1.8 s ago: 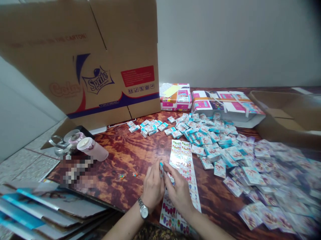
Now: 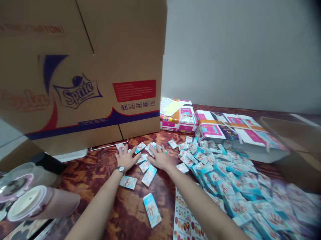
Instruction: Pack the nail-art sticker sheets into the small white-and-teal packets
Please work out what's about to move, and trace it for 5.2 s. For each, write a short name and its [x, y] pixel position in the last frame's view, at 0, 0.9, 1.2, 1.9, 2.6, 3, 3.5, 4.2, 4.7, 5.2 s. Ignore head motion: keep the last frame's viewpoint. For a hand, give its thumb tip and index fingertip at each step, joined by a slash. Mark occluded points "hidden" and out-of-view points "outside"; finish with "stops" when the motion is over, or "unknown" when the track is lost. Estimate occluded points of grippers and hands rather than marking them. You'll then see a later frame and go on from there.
white-and-teal packet: [128, 182] [128, 182] [128, 182] [128, 182] [128, 182] [128, 182] [128, 182] [128, 182] [114, 224] [137, 238]
white-and-teal packet: hidden outside [154, 230] [151, 232] stops
white-and-teal packet: hidden [152, 210] [144, 203] stops
nail-art sticker strip: [182, 217] [182, 217] [182, 217] [190, 232] outside outside outside outside outside [153, 225]
left hand: [140, 154]/[136, 145] outside outside/[158, 231] outside outside outside outside outside outside/[126, 234] outside
right hand: [148, 157]/[151, 146] outside/[187, 206] outside/[194, 231] outside outside outside outside outside outside outside

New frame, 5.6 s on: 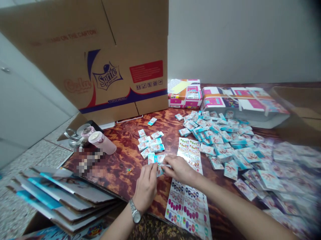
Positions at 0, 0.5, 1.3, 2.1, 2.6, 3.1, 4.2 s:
white-and-teal packet: [160, 170] [162, 174] [165, 174] [169, 174] [166, 173] [167, 174] hidden
nail-art sticker strip: hidden hidden hidden hidden [178, 193] hidden [178, 183]
left hand: [153, 177]/[159, 163] [159, 180]/[164, 166] [161, 179]/[167, 166] [166, 180]/[171, 169] [164, 179]/[166, 165] [165, 178]/[165, 162] [173, 188]/[177, 179]
right hand: [165, 165]/[166, 168] [165, 170]/[166, 169] [170, 170]/[167, 163] [172, 171]/[168, 165] [169, 170]/[165, 166] [171, 173]/[164, 166] [179, 171]/[180, 154]

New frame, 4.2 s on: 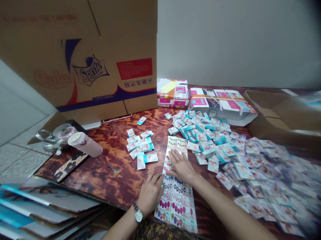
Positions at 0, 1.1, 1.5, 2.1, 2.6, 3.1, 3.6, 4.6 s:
white-and-teal packet: [150, 158] [150, 158] [150, 158] [150, 158] [151, 159] [153, 161] [154, 169] [151, 183]
nail-art sticker strip: [167, 181] [168, 168] [161, 178] [156, 177] [157, 173] [168, 165] [166, 170] [157, 170]
left hand: [162, 187]/[166, 177] [162, 174]/[166, 178] [161, 170]/[163, 167] [158, 179]/[154, 173] [151, 165]/[154, 155] [156, 162]/[152, 151] [156, 176]/[152, 161] [117, 171]/[117, 172]
right hand: [168, 170]/[169, 152] [173, 155]/[167, 151] [163, 186]/[156, 187] [163, 182]/[158, 180] [162, 174]/[160, 175] [171, 163]/[170, 166] [166, 168]/[167, 172] [161, 170]/[161, 173]

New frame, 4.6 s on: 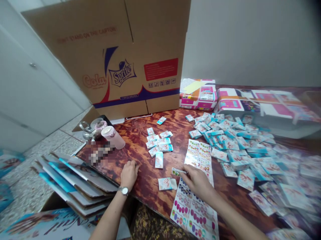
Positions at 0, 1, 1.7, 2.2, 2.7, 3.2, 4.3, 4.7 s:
white-and-teal packet: [168, 183] [168, 183] [170, 184] [171, 179] [176, 184] [177, 182] [175, 179] [175, 177]
nail-art sticker strip: [177, 172] [177, 176] [184, 176] [179, 178] [182, 181] [182, 182] hidden hidden
small clear bag of colorful beads: [136, 165] [176, 176] [182, 178] hidden hidden hidden hidden hidden
left hand: [137, 165]/[137, 166] [173, 173]/[169, 169] [174, 187]/[172, 175] [171, 185]/[169, 170] [176, 191]/[177, 176] [174, 187]/[178, 175] [176, 184]/[179, 176] [173, 182]/[178, 171]
right hand: [181, 172]/[181, 176] [178, 175]/[176, 177] [184, 175]/[186, 178] [180, 179]/[179, 181] [180, 182]/[180, 182] [181, 182]/[180, 182] [183, 178]/[179, 170] [182, 175]/[176, 173]

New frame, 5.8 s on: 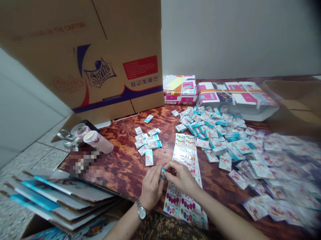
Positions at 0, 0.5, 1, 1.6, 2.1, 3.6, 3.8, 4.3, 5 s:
white-and-teal packet: [164, 173] [163, 172] [169, 166] hidden hidden hidden hidden hidden hidden
nail-art sticker strip: hidden [175, 185] [175, 185] [175, 174] [169, 163] [176, 178] [191, 186] [230, 213] [251, 226]
left hand: [160, 178]/[163, 165] [163, 176]/[162, 161] [167, 172]/[164, 156] [173, 187]/[175, 176] [171, 175]/[166, 157] [178, 179]/[175, 170] [188, 186]/[182, 170] [220, 206]/[211, 189] [241, 219]/[224, 194]
right hand: [166, 172]/[164, 173] [169, 172]/[163, 166] [170, 164]/[166, 158] [178, 174]/[176, 157] [179, 165]/[172, 165] [185, 192]/[178, 181] outside/[288, 225] outside outside

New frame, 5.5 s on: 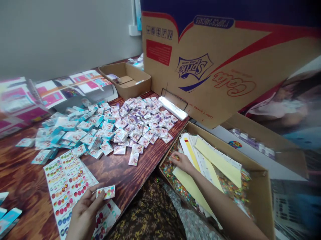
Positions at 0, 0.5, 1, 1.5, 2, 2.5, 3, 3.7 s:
nail-art sticker strip: [106, 192] [78, 214] outside outside outside outside outside outside
handful of colorful bead bags: [174, 157] [138, 176] hidden hidden hidden hidden hidden hidden
left hand: [109, 193]/[106, 182] [74, 214]/[79, 200] outside outside outside outside outside outside
right hand: [170, 159]/[171, 158] [157, 157]/[159, 156] outside outside outside outside outside outside

